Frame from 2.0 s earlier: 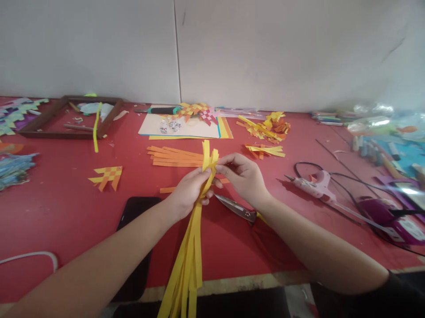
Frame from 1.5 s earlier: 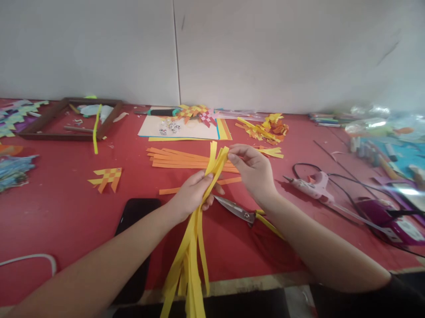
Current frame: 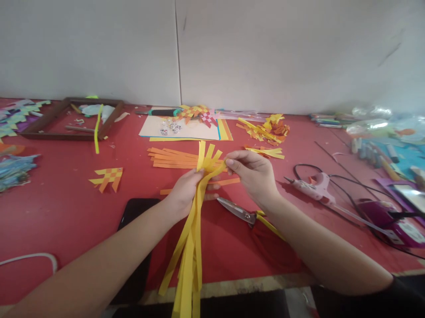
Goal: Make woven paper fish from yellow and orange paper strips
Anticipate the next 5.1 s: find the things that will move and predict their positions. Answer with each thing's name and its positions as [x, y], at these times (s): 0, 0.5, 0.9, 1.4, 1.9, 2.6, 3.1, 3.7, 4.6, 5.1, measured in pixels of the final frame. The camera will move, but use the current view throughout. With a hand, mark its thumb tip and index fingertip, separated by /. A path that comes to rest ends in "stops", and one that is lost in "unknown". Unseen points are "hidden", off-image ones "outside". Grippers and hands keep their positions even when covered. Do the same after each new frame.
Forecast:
bundle of yellow paper strips: [194, 221] [193, 221] [193, 222] [194, 221] [194, 222] [195, 222] [198, 220] [190, 201] [197, 223] [197, 223]
left hand: [205, 170]/[213, 170] [212, 171]/[215, 175] [211, 171]/[216, 175] [210, 173]/[216, 176] [213, 174]/[218, 178] [211, 173]/[217, 176] [212, 174]/[218, 178] [184, 158]/[186, 154] [212, 168]/[224, 184] [214, 169]/[224, 185]
right hand: [226, 161]/[228, 159] [226, 158]/[227, 156] [227, 157]/[229, 156] [227, 159]/[230, 153] [226, 159]/[226, 156] [226, 158]/[228, 157] [228, 156]/[230, 157] [231, 178]/[232, 173] [230, 159]/[234, 157] [231, 156]/[235, 154]

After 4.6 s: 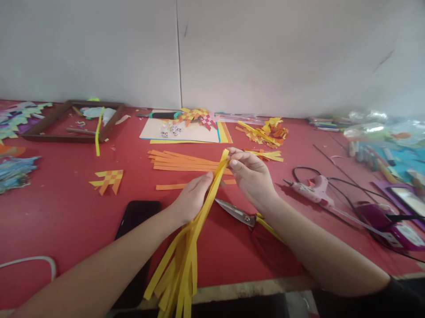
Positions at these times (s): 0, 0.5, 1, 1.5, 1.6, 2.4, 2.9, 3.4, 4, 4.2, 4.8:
bundle of yellow paper strips: [197, 225] [197, 226] [196, 220] [194, 229] [194, 230] [213, 212] [232, 203] [217, 217] [212, 225] [208, 233] [203, 234]
left hand: [212, 171]/[224, 187] [214, 172]/[224, 187] [202, 163]/[205, 175] [215, 172]/[221, 176] [217, 173]/[222, 178] [229, 205]/[236, 202] [214, 221]/[239, 195] [214, 173]/[226, 182] [214, 175]/[229, 184] [215, 172]/[219, 175] [215, 177]/[214, 175]
right hand: [230, 162]/[234, 159] [231, 159]/[234, 157] [233, 167]/[236, 160] [217, 170]/[219, 168] [217, 171]/[220, 168] [244, 148]/[249, 146] [255, 139]/[258, 141] [236, 151]/[240, 150] [226, 160]/[230, 159] [219, 168]/[222, 167] [219, 169]/[220, 166]

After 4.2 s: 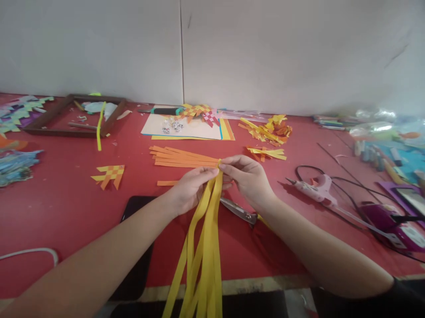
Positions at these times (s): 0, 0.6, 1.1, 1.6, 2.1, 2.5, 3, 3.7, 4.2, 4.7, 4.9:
bundle of yellow paper strips: [209, 230] [204, 231] [198, 231] [197, 231] [197, 231] [197, 231] [198, 230] [197, 232] stops
left hand: [217, 169]/[221, 172] [217, 174]/[216, 172] [215, 171]/[216, 172] [215, 170]/[215, 169] [214, 170]/[213, 171] [214, 169]/[214, 170] [214, 167]/[212, 170] [216, 169]/[210, 171] [219, 174]/[213, 176] [213, 168]/[217, 170] [214, 169]/[216, 170]
right hand: [222, 165]/[224, 164] [221, 166]/[222, 163] [225, 167]/[226, 161] [224, 167]/[222, 164] [223, 169]/[219, 160] [226, 168]/[219, 159] [224, 171]/[218, 155] [223, 167]/[224, 169] [221, 170]/[223, 171] [222, 168]/[225, 166] [223, 168]/[223, 165]

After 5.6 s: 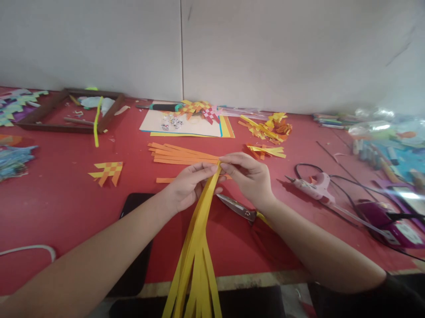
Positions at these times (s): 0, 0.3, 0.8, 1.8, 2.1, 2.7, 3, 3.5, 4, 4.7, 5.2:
bundle of yellow paper strips: [197, 231] [196, 231] [194, 231] [193, 232] [195, 232] [193, 231] [193, 230] [194, 231] [197, 228] [196, 200] [203, 190]
left hand: [216, 169]/[214, 170] [216, 168]/[214, 169] [216, 165]/[215, 168] [217, 168]/[215, 170] [215, 165]/[215, 168] [216, 164]/[215, 168] [217, 164]/[214, 168] [215, 166]/[213, 169] [219, 167]/[215, 169] [222, 167]/[232, 175] [214, 168]/[225, 175]
right hand: [223, 165]/[219, 162] [225, 166]/[222, 146] [224, 168]/[215, 151] [220, 167]/[220, 164] [225, 164]/[224, 147] [221, 167]/[214, 154] [221, 170]/[214, 154] [220, 168]/[217, 166] [223, 164]/[222, 162] [240, 147]/[239, 147] [250, 139]/[250, 140]

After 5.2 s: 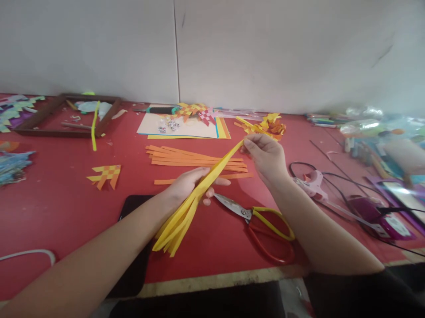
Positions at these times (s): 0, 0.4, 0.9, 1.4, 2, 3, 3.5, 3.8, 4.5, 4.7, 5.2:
bundle of yellow paper strips: [200, 190] [206, 192] [209, 191] [213, 186] [209, 188] [197, 214] [206, 194] [211, 191] [210, 194] [206, 205] [208, 194]
left hand: [210, 169]/[220, 175] [217, 174]/[223, 173] [215, 172]/[218, 173] [214, 175]/[220, 173] [213, 172]/[221, 172] [216, 175]/[217, 178] [220, 179]/[215, 182] [223, 179]/[220, 187] [215, 276]/[193, 271] [220, 161]/[211, 165] [229, 142]/[235, 160]
right hand: [244, 140]/[245, 141] [245, 139]/[246, 140] [247, 137]/[249, 138] [247, 138]/[248, 139] [241, 141]/[242, 143] [225, 157]/[224, 157] [235, 147]/[235, 149] [242, 142]/[244, 143] [234, 149]/[235, 151] [226, 152]/[225, 154] [231, 127]/[229, 129]

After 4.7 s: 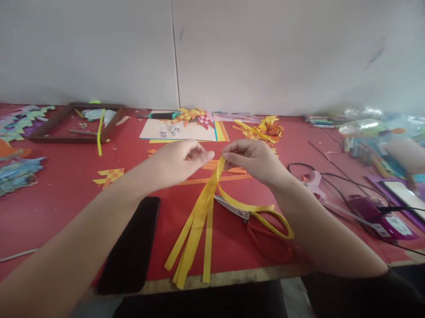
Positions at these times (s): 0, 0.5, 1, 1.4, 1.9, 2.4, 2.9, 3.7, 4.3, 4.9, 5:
bundle of yellow paper strips: [205, 205] [206, 194] [218, 187] [216, 177] [217, 160] [214, 157] [222, 163] [211, 171] [205, 176] [205, 181] [206, 181]
left hand: [216, 163]/[209, 167] [224, 145]/[230, 162] [227, 142]/[252, 148] [230, 146]/[245, 144] [232, 138]/[234, 148] [223, 125]/[229, 130] [226, 142]/[239, 143] [226, 127]/[240, 138] [226, 136]/[232, 136] [238, 138]/[245, 146] [240, 139]/[247, 147]
right hand: [222, 154]/[222, 156] [225, 131]/[224, 133] [232, 119]/[231, 121] [238, 113]/[237, 114] [255, 97]/[256, 102] [263, 99]/[262, 100] [270, 100]/[265, 104] [245, 111]/[244, 115] [236, 123]/[230, 118] [254, 143]/[241, 122] [257, 144]/[242, 123]

